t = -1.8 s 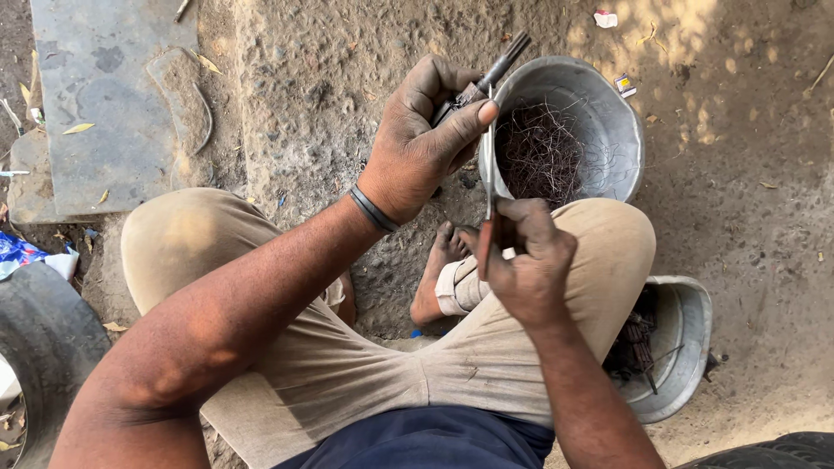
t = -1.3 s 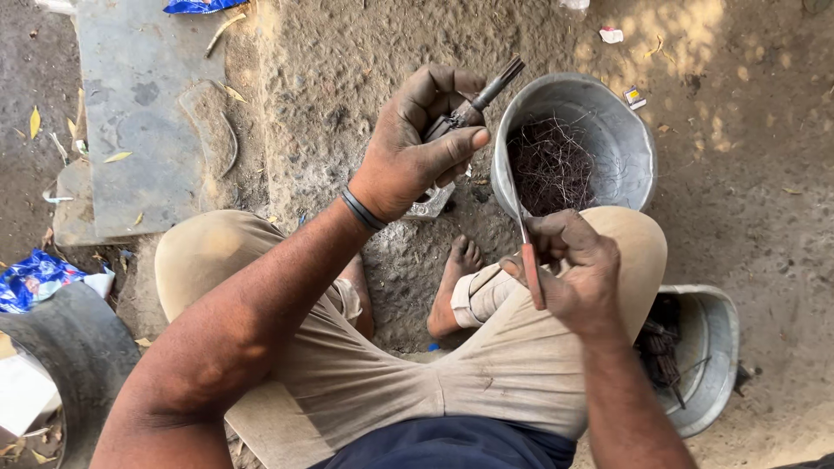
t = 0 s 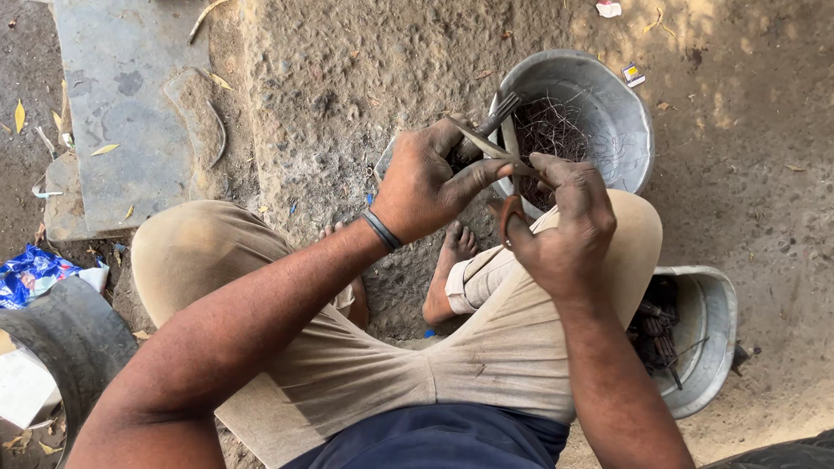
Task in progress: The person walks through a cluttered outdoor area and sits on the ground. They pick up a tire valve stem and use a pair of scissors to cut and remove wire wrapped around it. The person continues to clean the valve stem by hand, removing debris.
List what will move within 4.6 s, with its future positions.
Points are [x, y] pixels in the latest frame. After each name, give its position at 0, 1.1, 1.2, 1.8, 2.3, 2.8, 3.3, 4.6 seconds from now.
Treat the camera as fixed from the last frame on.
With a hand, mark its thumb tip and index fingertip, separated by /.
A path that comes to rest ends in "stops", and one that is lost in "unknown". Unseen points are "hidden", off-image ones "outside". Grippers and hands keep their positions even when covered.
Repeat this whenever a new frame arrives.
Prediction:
dark metal stem with splined shaft and wire-wound core: [480, 133] [489, 178] [490, 183] [498, 188] [491, 191] [477, 164] [465, 118] [417, 150]
orange-handled scissors: [513, 169] [505, 196] [504, 198] [512, 228] [512, 227] [587, 181] [524, 183] [366, 192]
left hand: [509, 175]/[477, 159] [478, 201]/[497, 160] [478, 205]/[495, 171] [520, 230]/[491, 213] [500, 227]/[488, 224] [501, 190]/[470, 179] [464, 154]/[467, 120] [425, 152]/[404, 133]
right hand: [503, 195]/[536, 159] [474, 234]/[512, 176] [477, 227]/[513, 181] [473, 249]/[501, 189] [473, 246]/[498, 192] [538, 201]/[560, 171] [504, 219]/[523, 208] [421, 206]/[439, 187]

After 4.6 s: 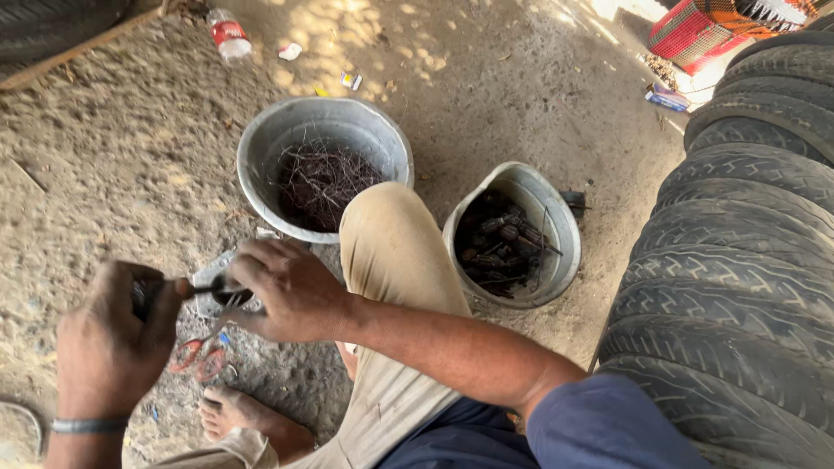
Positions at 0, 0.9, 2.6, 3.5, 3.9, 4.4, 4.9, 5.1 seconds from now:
dark metal stem with splined shaft and wire-wound core: [180, 289] [201, 318] hidden outside [56, 239] [98, 236] [153, 225] [156, 224]
orange-handled scissors: [208, 341] [208, 341] [208, 341] [141, 329] [258, 133] [210, 189] [201, 189] [194, 193]
left hand: [186, 285]/[154, 287] [183, 286]/[183, 301] [67, 259]/[90, 246] outside [114, 253]/[53, 224] [158, 244]/[94, 215] [179, 250]/[139, 206] [192, 243]/[139, 205]
right hand: [228, 325]/[235, 295] [213, 354]/[250, 357] [234, 376]/[209, 356] [140, 324]/[118, 319] [202, 176]/[198, 161] [179, 221]/[158, 202] [192, 220]/[177, 207] [194, 221]/[180, 209]

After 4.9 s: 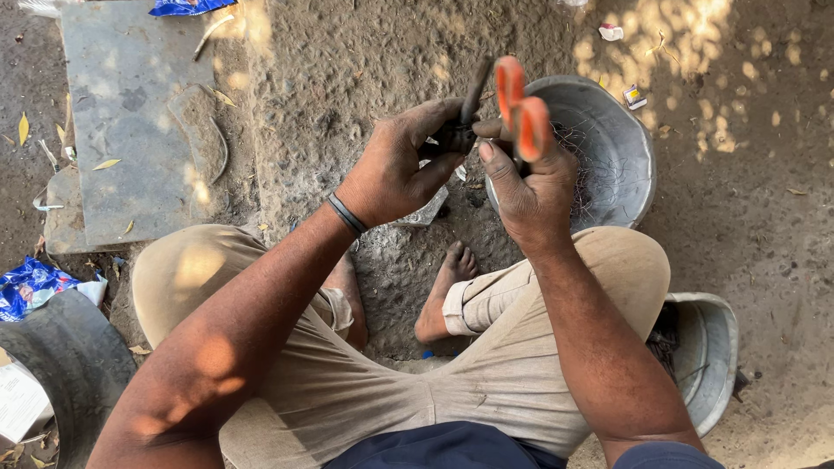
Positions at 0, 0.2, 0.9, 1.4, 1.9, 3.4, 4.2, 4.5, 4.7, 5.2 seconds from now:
dark metal stem with splined shaft and wire-wound core: [460, 129] [464, 131] [452, 137] [456, 148] [460, 152] [455, 150] [462, 165] [463, 164] [478, 147] [470, 146]
orange-handled scissors: [516, 130] [510, 129] [603, 161] [585, 167] [602, 155] [560, 208] [505, 126] [513, 128] [516, 114] [538, 127]
left hand: [458, 162]/[466, 106] [471, 166]/[468, 106] [474, 171]/[464, 120] [482, 191]/[461, 138] [485, 200]/[462, 145] [488, 179]/[449, 148] [476, 190]/[482, 111] [474, 190]/[476, 133] [488, 184]/[484, 139] [459, 141]/[482, 147]
right hand: [486, 147]/[487, 129] [487, 150]/[489, 134] [507, 151]/[514, 136] [496, 156]/[503, 149] [505, 158]/[514, 150] [485, 160]/[489, 160] [480, 151]/[489, 148] [489, 156]/[491, 152] [495, 154]/[498, 155] [495, 152]/[490, 142]

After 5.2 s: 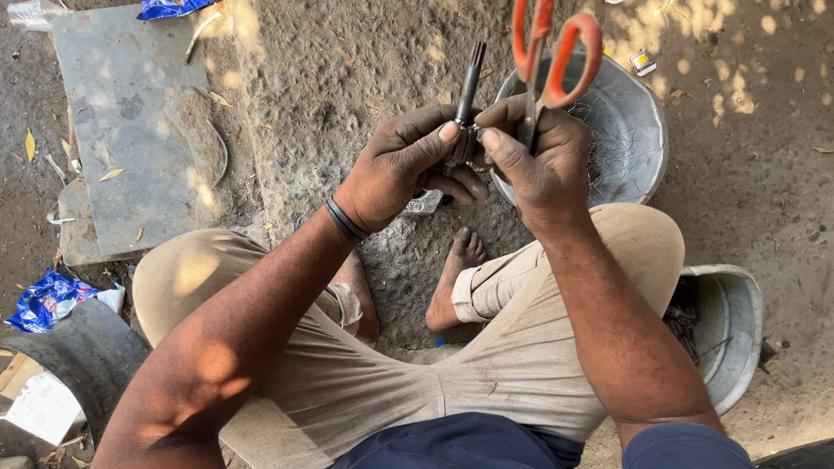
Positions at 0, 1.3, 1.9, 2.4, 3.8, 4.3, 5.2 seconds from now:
dark metal stem with splined shaft and wire-wound core: [463, 130] [476, 119] [449, 129] [455, 112] [459, 126] [475, 136] [427, 92]
orange-handled scissors: [534, 104] [534, 109] [659, 107] [601, 113] [588, 115] [563, 115] [523, 109]
left hand: [451, 126]/[476, 130] [475, 150]/[486, 108] [487, 171]/[460, 107] [469, 143]/[457, 72] [472, 162]/[475, 92] [468, 169]/[483, 111] [405, 78]/[439, 62]
right hand: [489, 135]/[484, 125] [495, 124]/[492, 120] [598, 107]/[574, 100] [526, 114]/[526, 100] [512, 125]/[506, 116] [534, 112]/[517, 151] [494, 135]/[499, 143]

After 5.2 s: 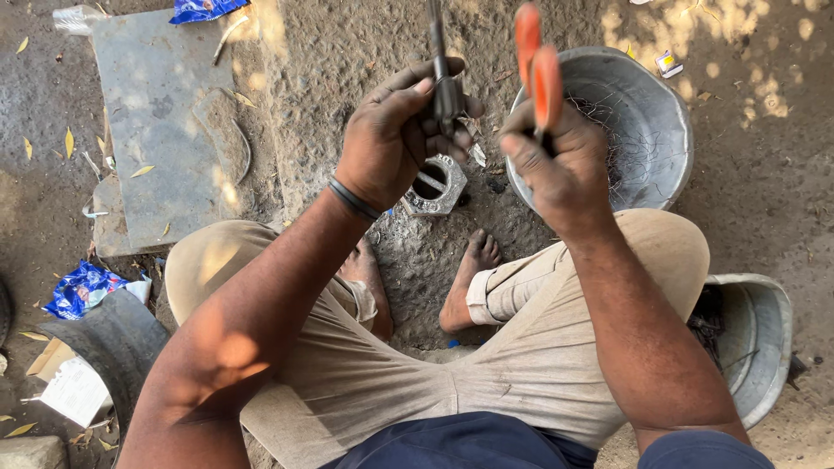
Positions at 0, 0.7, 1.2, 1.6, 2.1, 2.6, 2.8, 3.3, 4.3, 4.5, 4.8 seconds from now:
dark metal stem with splined shaft and wire-wound core: [446, 94] [454, 98] [427, 56] [343, 25] [423, 76] [445, 74] [433, 84] [441, 103] [407, 69] [440, 97] [474, 113]
orange-handled scissors: [541, 111] [620, 86] [568, 101] [511, 106] [417, 247] stops
left hand: [424, 80]/[458, 64] [467, 119]/[443, 89] [433, 75]/[411, 30] [344, 27]/outside [454, 100]/[450, 58] [462, 96]/[474, 65] [445, 95]/[463, 67] [466, 142]/[457, 104] [383, 55]/[415, 36] [419, 80]/[446, 61] [470, 129]/[489, 95]
right hand: [512, 136]/[516, 145] [605, 97]/[590, 97] [535, 125]/[534, 131] [493, 133]/[482, 152] [462, 124]/[435, 116] [496, 128]/[492, 131] [479, 133]/[476, 128] [503, 119]/[496, 122] [424, 182]/[424, 143] [452, 145]/[447, 145] [527, 103]/[518, 112]

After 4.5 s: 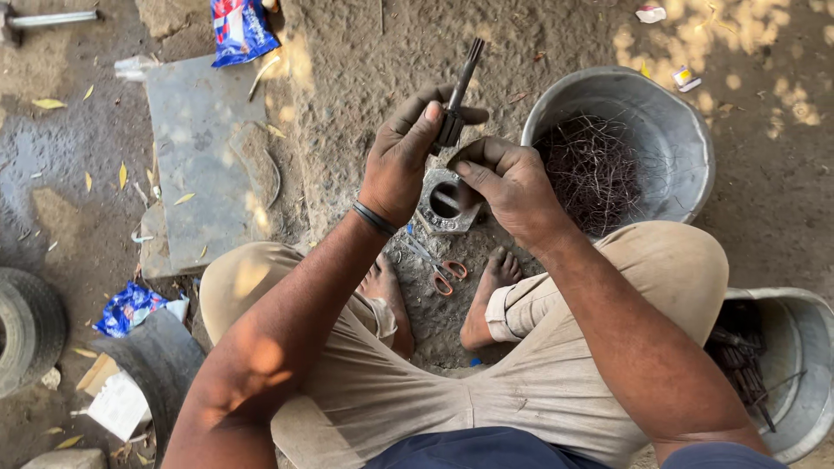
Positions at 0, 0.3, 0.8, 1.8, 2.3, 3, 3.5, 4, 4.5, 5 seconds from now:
dark metal stem with splined shaft and wire-wound core: [451, 120] [483, 134] [480, 150] [448, 114] [467, 126] [468, 129] [463, 128] [439, 110] [449, 131] [435, 114]
left hand: [430, 106]/[456, 87] [480, 148]/[497, 116] [484, 172]/[503, 124] [453, 127]/[465, 87] [455, 126]/[478, 95] [458, 126]/[484, 97] [482, 151]/[459, 118] [423, 106]/[443, 87] [477, 161]/[446, 120] [471, 145]/[434, 99]
right hand: [464, 164]/[460, 165] [533, 122]/[526, 130] [520, 135]/[534, 146] [489, 152]/[483, 158] [489, 152]/[501, 157] [506, 151]/[521, 167] [540, 124]/[552, 146] [469, 179]/[464, 161] [518, 147]/[515, 161] [532, 139]/[535, 157]

